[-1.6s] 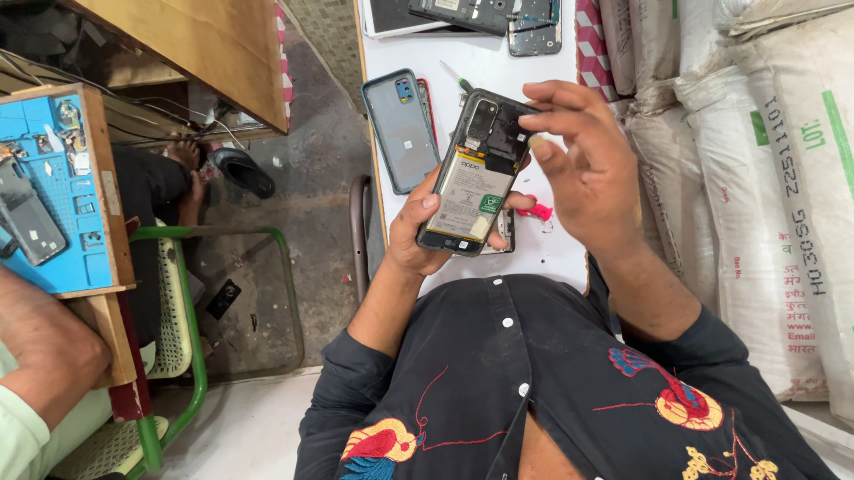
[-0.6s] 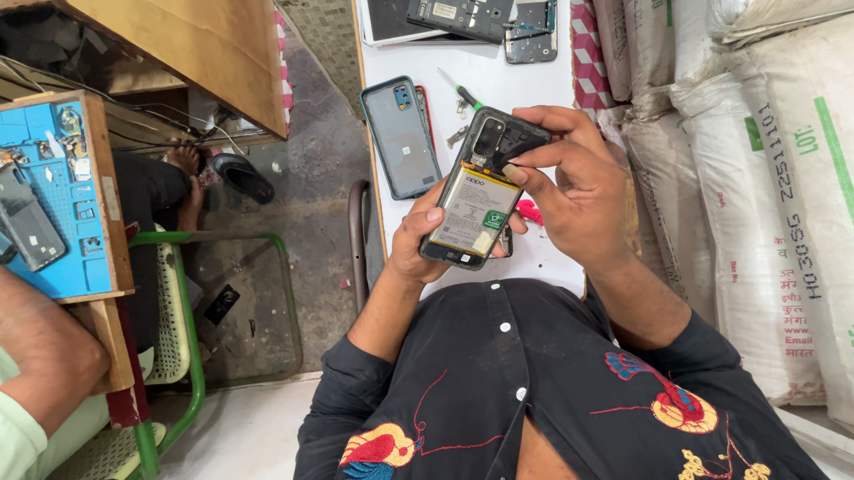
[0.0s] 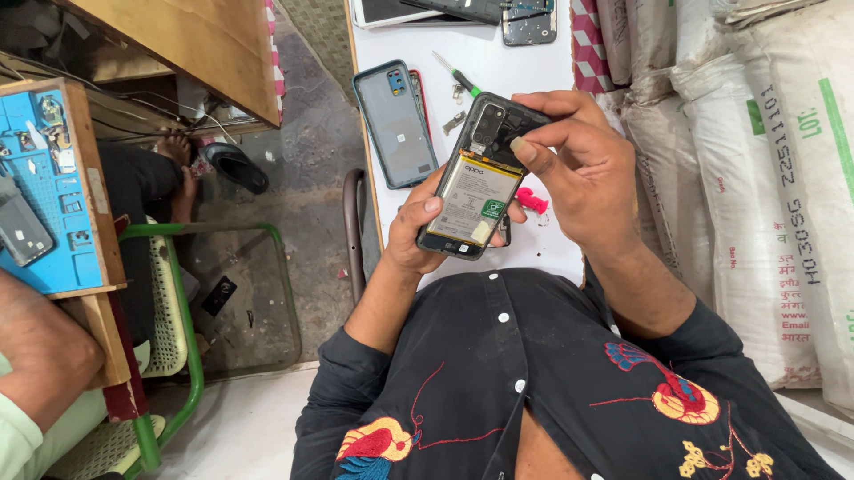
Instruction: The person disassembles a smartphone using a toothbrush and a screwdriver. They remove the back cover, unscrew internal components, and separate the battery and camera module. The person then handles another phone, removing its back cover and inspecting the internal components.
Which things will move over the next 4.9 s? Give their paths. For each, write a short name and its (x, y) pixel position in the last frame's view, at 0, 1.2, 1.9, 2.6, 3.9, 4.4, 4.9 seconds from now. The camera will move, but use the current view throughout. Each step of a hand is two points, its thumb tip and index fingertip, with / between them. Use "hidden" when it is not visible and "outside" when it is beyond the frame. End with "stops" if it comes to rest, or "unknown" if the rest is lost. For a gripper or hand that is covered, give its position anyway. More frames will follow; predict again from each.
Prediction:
opened black smartphone with exposed battery: (483, 175) (471, 183) (467, 167) (438, 136) stops
left hand: (434, 198)/(499, 156) (421, 208)/(478, 168) (413, 197)/(475, 165) (380, 156)/(443, 120) (381, 164)/(444, 125) (379, 166)/(443, 129) (377, 166)/(438, 130)
right hand: (516, 151)/(516, 146) (487, 208)/(484, 178) (487, 212)/(498, 161) (516, 194)/(505, 165) (498, 217)/(498, 193) (492, 221)/(500, 183) (493, 218)/(495, 193)

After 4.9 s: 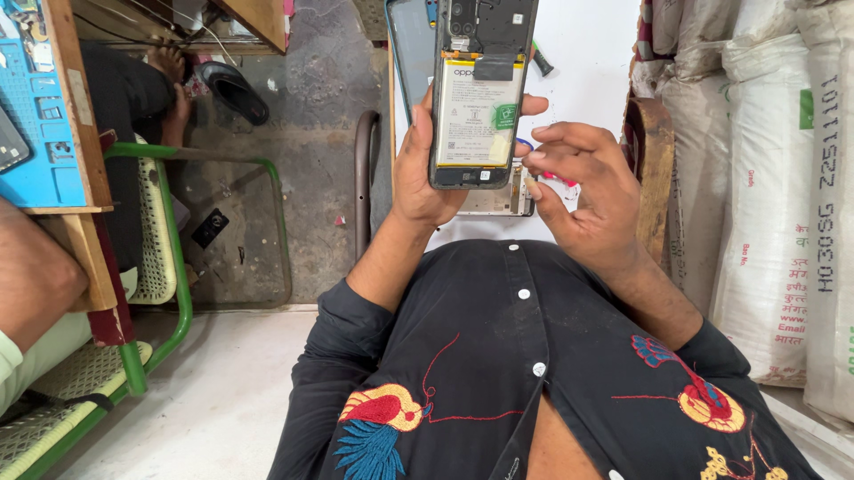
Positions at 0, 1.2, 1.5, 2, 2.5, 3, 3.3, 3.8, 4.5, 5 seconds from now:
opened black smartphone with exposed battery: (483, 85) (487, 137) (481, 128) (458, 66) (454, 75) (455, 77) (435, 68) (437, 65) (439, 66) (455, 81)
green and black screwdriver: (538, 56) (526, 32) (536, 29) (553, 182) (544, 196) (546, 195) (541, 196) (536, 184) (555, 189) (587, 195)
left hand: (410, 106)/(485, 72) (438, 150)/(498, 110) (438, 140)/(484, 91) (410, 97)/(449, 37) (400, 103)/(440, 34) (412, 111)/(444, 40) (401, 116)/(429, 28) (415, 128)/(439, 28) (389, 107)/(446, 30) (403, 122)/(469, 42)
right hand: (528, 184)/(538, 156) (529, 65)/(538, 35) (549, 60)/(551, 36) (561, 203)/(544, 159) (556, 201)/(550, 187) (554, 199)/(553, 190) (549, 203)/(543, 173) (542, 196)/(536, 163) (557, 197)/(546, 170) (586, 201)/(592, 179)

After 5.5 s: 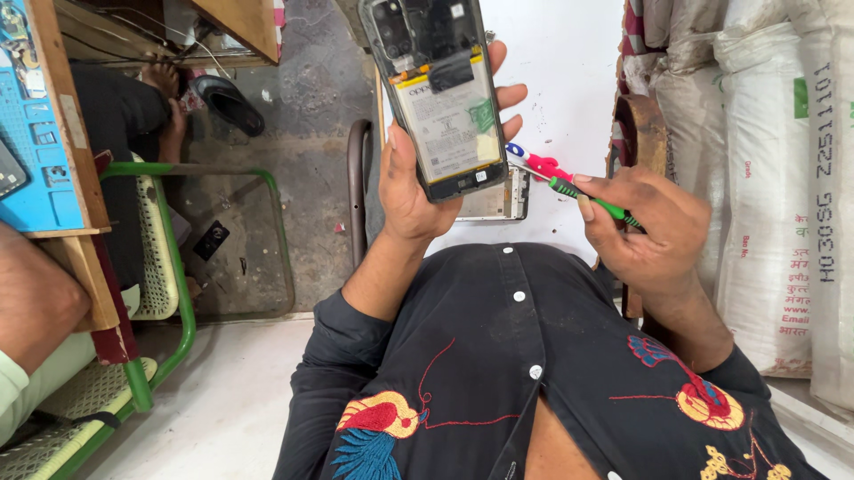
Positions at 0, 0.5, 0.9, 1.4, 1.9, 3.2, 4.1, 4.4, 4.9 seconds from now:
opened black smartphone with exposed battery: (439, 93) (495, 129) (510, 137) (518, 141) (512, 132) (496, 118) (502, 130) (508, 130) (495, 124)
green and black screwdriver: (582, 197) (597, 184) (598, 172) (571, 171) (559, 172) (535, 148) (553, 161) (560, 164) (558, 151)
left hand: (388, 134)/(455, 57) (451, 158)/(514, 103) (460, 161)/(526, 116) (479, 173)/(521, 147) (478, 163)/(504, 97) (460, 142)/(507, 94) (467, 149)/(492, 105) (477, 157)/(512, 108) (467, 150)/(483, 106)
right hand: (583, 197)/(588, 177) (595, 185)/(605, 167) (596, 178)/(606, 160) (568, 177)/(585, 159) (558, 178)/(562, 149) (541, 166)/(538, 132) (558, 170)/(553, 139) (561, 176)/(563, 140) (554, 154)/(547, 127)

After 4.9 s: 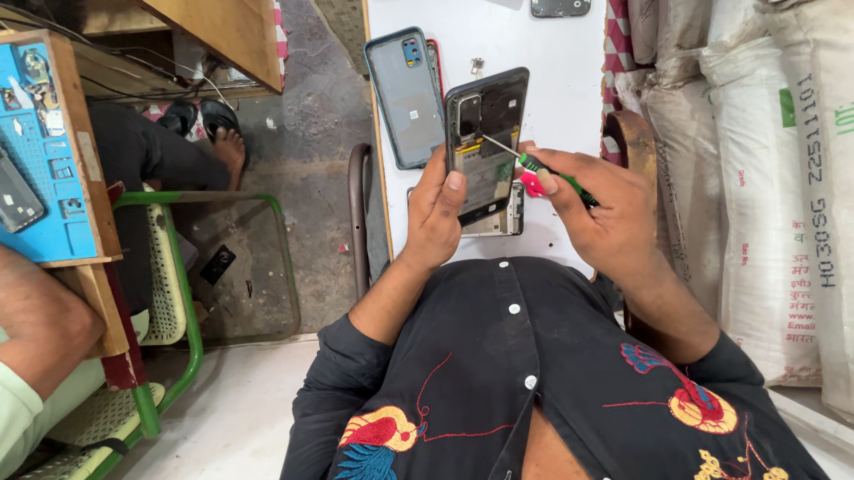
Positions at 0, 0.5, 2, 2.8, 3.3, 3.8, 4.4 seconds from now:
green and black screwdriver: (543, 171) (540, 180) (508, 173) (515, 181) (516, 180) (511, 188) (509, 186)
left hand: (458, 172)/(473, 130) (460, 173)/(494, 121) (465, 172)/(489, 128) (472, 178)/(493, 131) (475, 171)/(486, 138) (470, 162)/(478, 127) (467, 162)/(482, 135)
right hand: (540, 173)/(532, 148) (535, 188)/(537, 156) (520, 187)/(499, 179) (524, 194)/(508, 186) (519, 190)/(517, 175) (512, 193)/(509, 179) (510, 194)/(508, 182)

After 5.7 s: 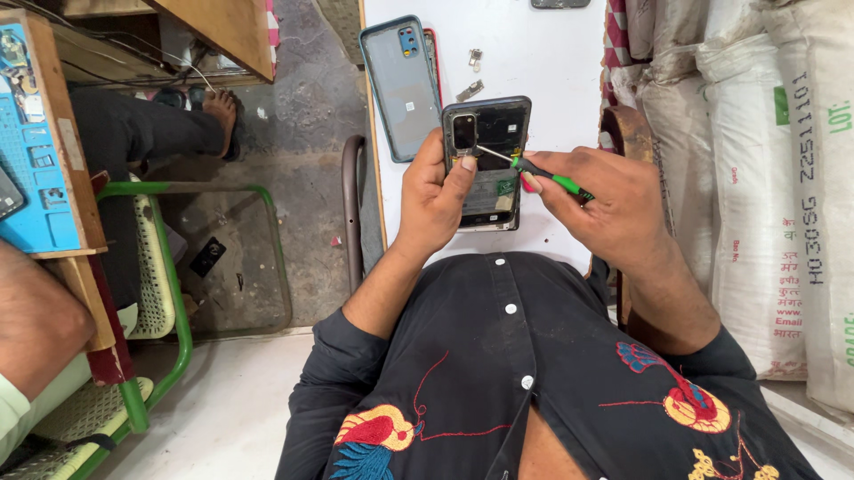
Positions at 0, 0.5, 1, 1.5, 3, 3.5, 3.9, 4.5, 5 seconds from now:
opened black smartphone with exposed battery: (487, 161) (486, 161) (488, 162) (490, 167) (502, 171) (489, 164) stops
green and black screwdriver: (538, 172) (533, 168) (535, 174) (533, 175) (531, 171) (537, 177) (554, 150) (527, 141) (597, 129)
small black camera cover bracket: (463, 132) (463, 132) (463, 132) (463, 132) (463, 132) (463, 132) (463, 132) (482, 130) (555, 129)
left hand: (470, 160)/(476, 140) (470, 159)/(478, 136) (474, 158)/(481, 135) (473, 164)/(483, 146) (484, 164)/(495, 151) (476, 153)/(487, 134) (473, 149)/(482, 129) (478, 157)/(471, 120) (469, 153)/(480, 131)
right hand: (527, 181)/(531, 154) (530, 174)/(528, 155) (531, 180)/(534, 160) (533, 179)/(535, 166) (522, 174)/(538, 159) (530, 190)/(543, 161) (546, 169)/(545, 156) (483, 159)/(504, 137) (562, 160)/(564, 139)

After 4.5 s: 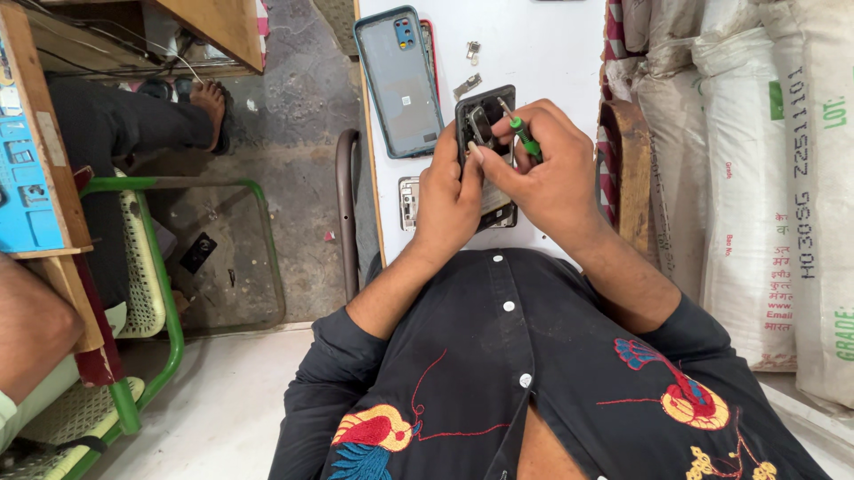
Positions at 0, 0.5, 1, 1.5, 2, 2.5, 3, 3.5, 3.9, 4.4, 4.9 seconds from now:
opened black smartphone with exposed battery: (487, 157) (480, 159) (482, 161) (485, 158) (485, 155) (486, 160) (483, 167) (477, 168) (454, 160) (448, 169) (460, 153)
green and black screwdriver: (523, 135) (594, 122) (599, 133) (594, 135) (597, 135) (601, 134) (601, 138) (589, 141) (595, 136) (555, 67) (516, 184)
small black camera cover bracket: (479, 125) (553, 125) (571, 141) (570, 143) (571, 141) (575, 138) (568, 145) (555, 148) (551, 127) (538, 49) (533, 59)
left hand: (474, 151)/(465, 113) (464, 147)/(476, 124) (462, 160)/(479, 128) (463, 163)/(482, 124) (467, 162)/(483, 121) (473, 159)/(483, 121) (478, 159)/(480, 129) (469, 158)/(480, 136) (445, 152)/(454, 130) (430, 155)/(446, 130) (449, 159)/(460, 123)
right hand: (479, 153)/(500, 131) (559, 154)/(560, 133) (591, 156)/(571, 159) (595, 158)/(561, 164) (592, 156)/(567, 162) (600, 153)/(571, 156) (587, 163)/(571, 165) (574, 163)/(562, 163) (547, 149)/(564, 136) (533, 73)/(558, 55) (518, 196)/(507, 161)

